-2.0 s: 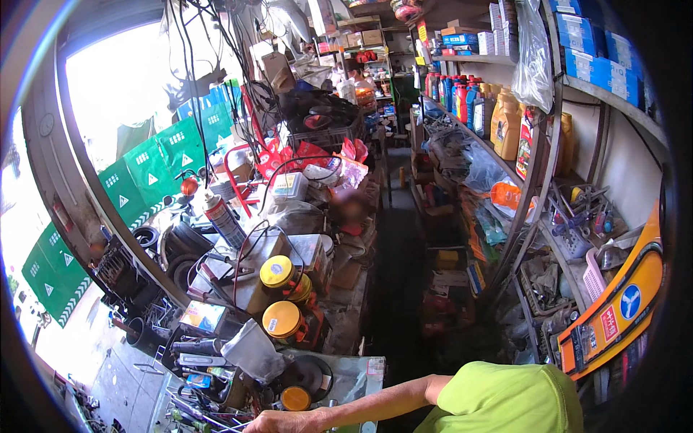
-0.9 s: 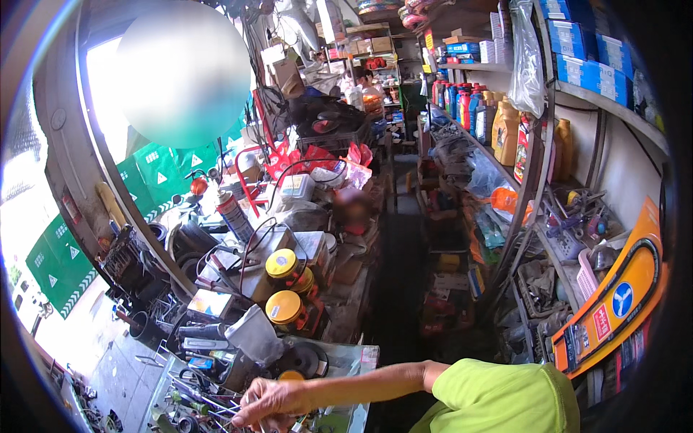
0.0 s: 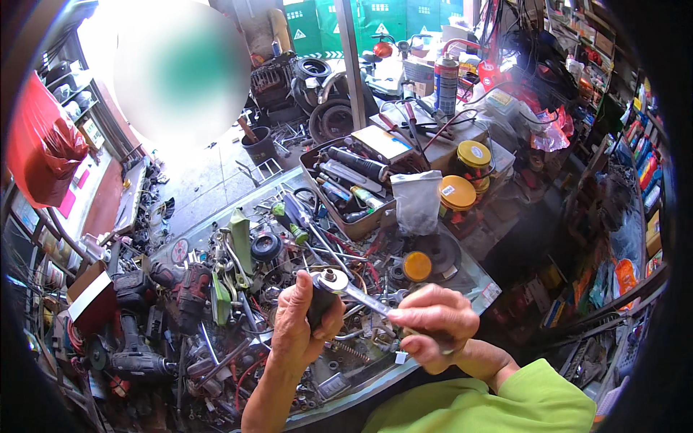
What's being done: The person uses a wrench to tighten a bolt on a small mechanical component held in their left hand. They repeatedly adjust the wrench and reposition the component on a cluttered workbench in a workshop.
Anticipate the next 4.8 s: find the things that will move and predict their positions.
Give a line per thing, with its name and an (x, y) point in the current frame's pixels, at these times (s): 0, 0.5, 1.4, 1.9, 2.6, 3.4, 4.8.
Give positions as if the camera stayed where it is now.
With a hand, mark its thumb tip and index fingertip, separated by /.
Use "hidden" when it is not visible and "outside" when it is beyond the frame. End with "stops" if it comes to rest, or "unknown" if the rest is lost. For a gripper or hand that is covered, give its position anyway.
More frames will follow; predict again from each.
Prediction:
silver open-end wrench: (371, 302) (368, 302) (369, 303) (379, 301) (338, 322) (353, 339) (385, 337)
black cylindrical component with bolt: (322, 300) (333, 292) (333, 289) (344, 286) (286, 295) (304, 308) (338, 328)
left hand: (292, 273)/(337, 294) (319, 276)/(338, 287) (344, 286)/(328, 279) (352, 292)/(337, 276) (303, 271)/(294, 282) (333, 275)/(312, 303) (372, 312)/(341, 327)
right hand: (396, 343)/(395, 314) (386, 341)/(386, 318) (383, 337)/(382, 319) (375, 347)/(379, 329) (361, 342)/(346, 320) (386, 353)/(361, 335) (412, 338)/(384, 334)

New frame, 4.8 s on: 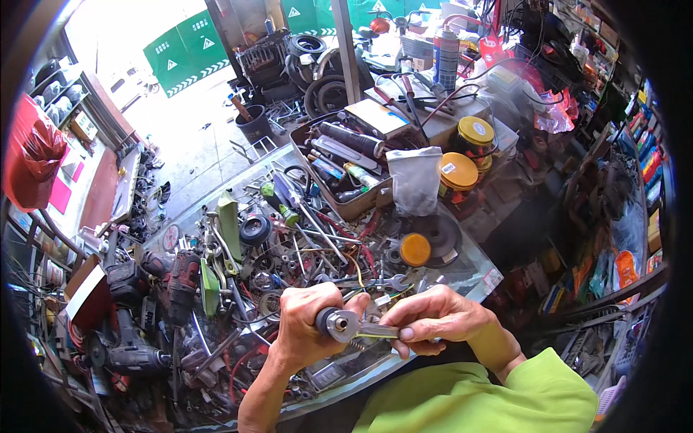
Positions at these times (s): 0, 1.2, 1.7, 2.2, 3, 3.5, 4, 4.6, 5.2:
silver open-end wrench: (379, 330) (366, 294) (401, 362) (394, 391) hidden hidden (366, 318) (377, 323) (381, 329)
black cylindrical component with bolt: (328, 320) (325, 295) (346, 362) (323, 358) hidden hidden hidden hidden hidden
left hand: (365, 302)/(332, 320) (348, 300)/(350, 269) (369, 371)/(375, 332) (351, 363)/(356, 326) (392, 356)/(379, 338) (339, 373)/(346, 362) (271, 262)/(292, 257) (312, 280)/(323, 322) (344, 310)/(336, 327)
right hand: (408, 332)/(377, 326) (393, 321)/(385, 303) (413, 370)/(410, 361) (418, 398)/(411, 391) (410, 374)/(423, 365) (409, 374)/(399, 350) (399, 329)/(374, 313) (404, 340)/(393, 320) (402, 350)/(391, 327)

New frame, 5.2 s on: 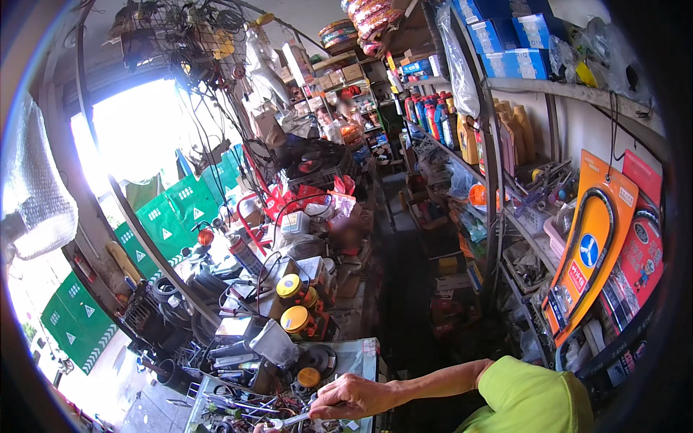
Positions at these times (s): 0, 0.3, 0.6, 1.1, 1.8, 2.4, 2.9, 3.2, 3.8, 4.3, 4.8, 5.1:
silver open-end wrench: (300, 418) (303, 420) (306, 420) (308, 418) (308, 421) (316, 421) (314, 424) (312, 428) (315, 429) (317, 430) (319, 430) (322, 428)
left hand: (274, 422)/outside (300, 425)/(296, 427) (305, 428)/(300, 425) (303, 423)/(300, 425) (297, 423)/(290, 422) (296, 423)/(287, 432) (303, 414)/(294, 431) (302, 418)/(293, 421) (301, 413)/(299, 425) (307, 414)/(304, 426) stops
right hand: (321, 419)/(307, 414) (324, 419)/(311, 415) (326, 418)/(314, 414) (328, 417)/(316, 413) (328, 421)/(318, 417) (334, 420)/(330, 416) (338, 427)/(332, 419) (345, 428)/(322, 420) outside/(325, 425) (349, 432)/(328, 425) stops

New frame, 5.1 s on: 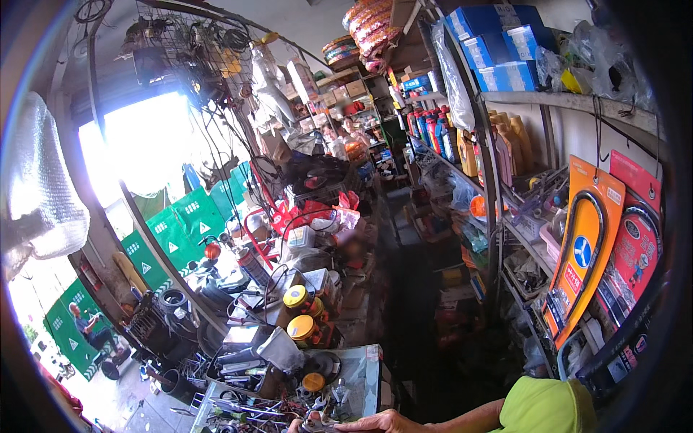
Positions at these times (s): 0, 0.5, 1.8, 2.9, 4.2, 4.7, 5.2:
silver open-end wrench: (326, 428) (331, 428) (325, 401) (328, 408) (361, 413) (320, 413) (324, 412)
black cylindrical component with bolt: hidden hidden (309, 420) (317, 417) outside (293, 432) (302, 432)
left hand: (314, 418)/(312, 427) (319, 418)/(318, 426) (322, 416)/(308, 405) (328, 419)/(310, 411) outside (277, 415)/(297, 422) (283, 414)/(305, 425)
right hand: (354, 431)/(334, 420) (359, 432)/(338, 422) (348, 400)/(331, 396) (368, 409)/(341, 409) (345, 392)/(346, 395) (342, 405)/(335, 410) (351, 410)/(333, 403)

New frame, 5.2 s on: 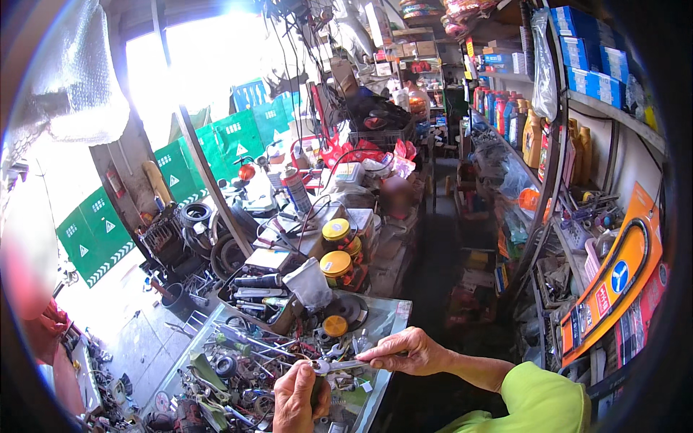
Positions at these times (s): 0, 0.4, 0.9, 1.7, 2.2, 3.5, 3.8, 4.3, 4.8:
silver open-end wrench: (346, 365) (353, 368) (363, 373) (376, 382) (376, 385) (393, 380) (332, 352) (257, 393) (267, 403)
black cylindrical component with bolt: (318, 384) (315, 378) (331, 378) (345, 375) (344, 376) (384, 412) (324, 380) (250, 419) (258, 426)
left hand: (304, 360)/(323, 376) (340, 367)/(316, 367) (351, 366)/(331, 371) (353, 364)/(337, 372) (354, 368)/(336, 375) (406, 413)/(376, 412) (340, 385)/(310, 374) (252, 411)/(242, 406) (262, 416)/(247, 410)
right hand: (377, 368)/(360, 356) (379, 371)/(366, 362) (389, 380)/(377, 368) (393, 394)/(383, 384) (391, 395)/(380, 387) (399, 362)/(388, 356) (354, 342)/(341, 339) (285, 380)/(263, 379) (290, 393)/(272, 393)

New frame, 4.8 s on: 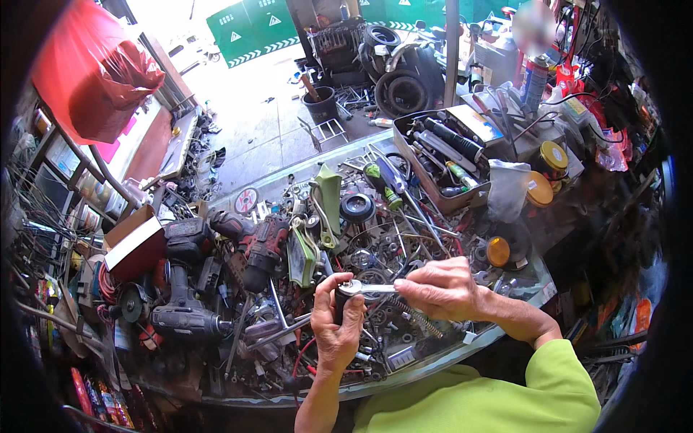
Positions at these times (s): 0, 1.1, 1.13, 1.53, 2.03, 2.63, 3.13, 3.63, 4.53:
silver open-end wrench: (379, 289) (434, 285) (434, 286) (413, 262) hidden hidden hidden hidden hidden
black cylindrical component with bolt: (343, 303) (409, 335) (409, 337) (371, 281) hidden hidden hidden hidden hidden
left hand: (359, 297)/(345, 277) (428, 339)/(413, 317) (432, 343)/(415, 320) (375, 290)/(369, 260) (346, 292)/(366, 303) (435, 296)/(413, 286) (425, 295)/(404, 284) (397, 294)/(379, 282) (379, 292)/(359, 280)
right hand: (409, 293)/(398, 285) (428, 261)/(416, 254) (427, 247)/(414, 244) (429, 245)/(425, 264) (447, 323)/(433, 311) (461, 333)/(461, 320) (448, 349)/(444, 328) (427, 353)/(423, 305) (402, 330)/(393, 311)

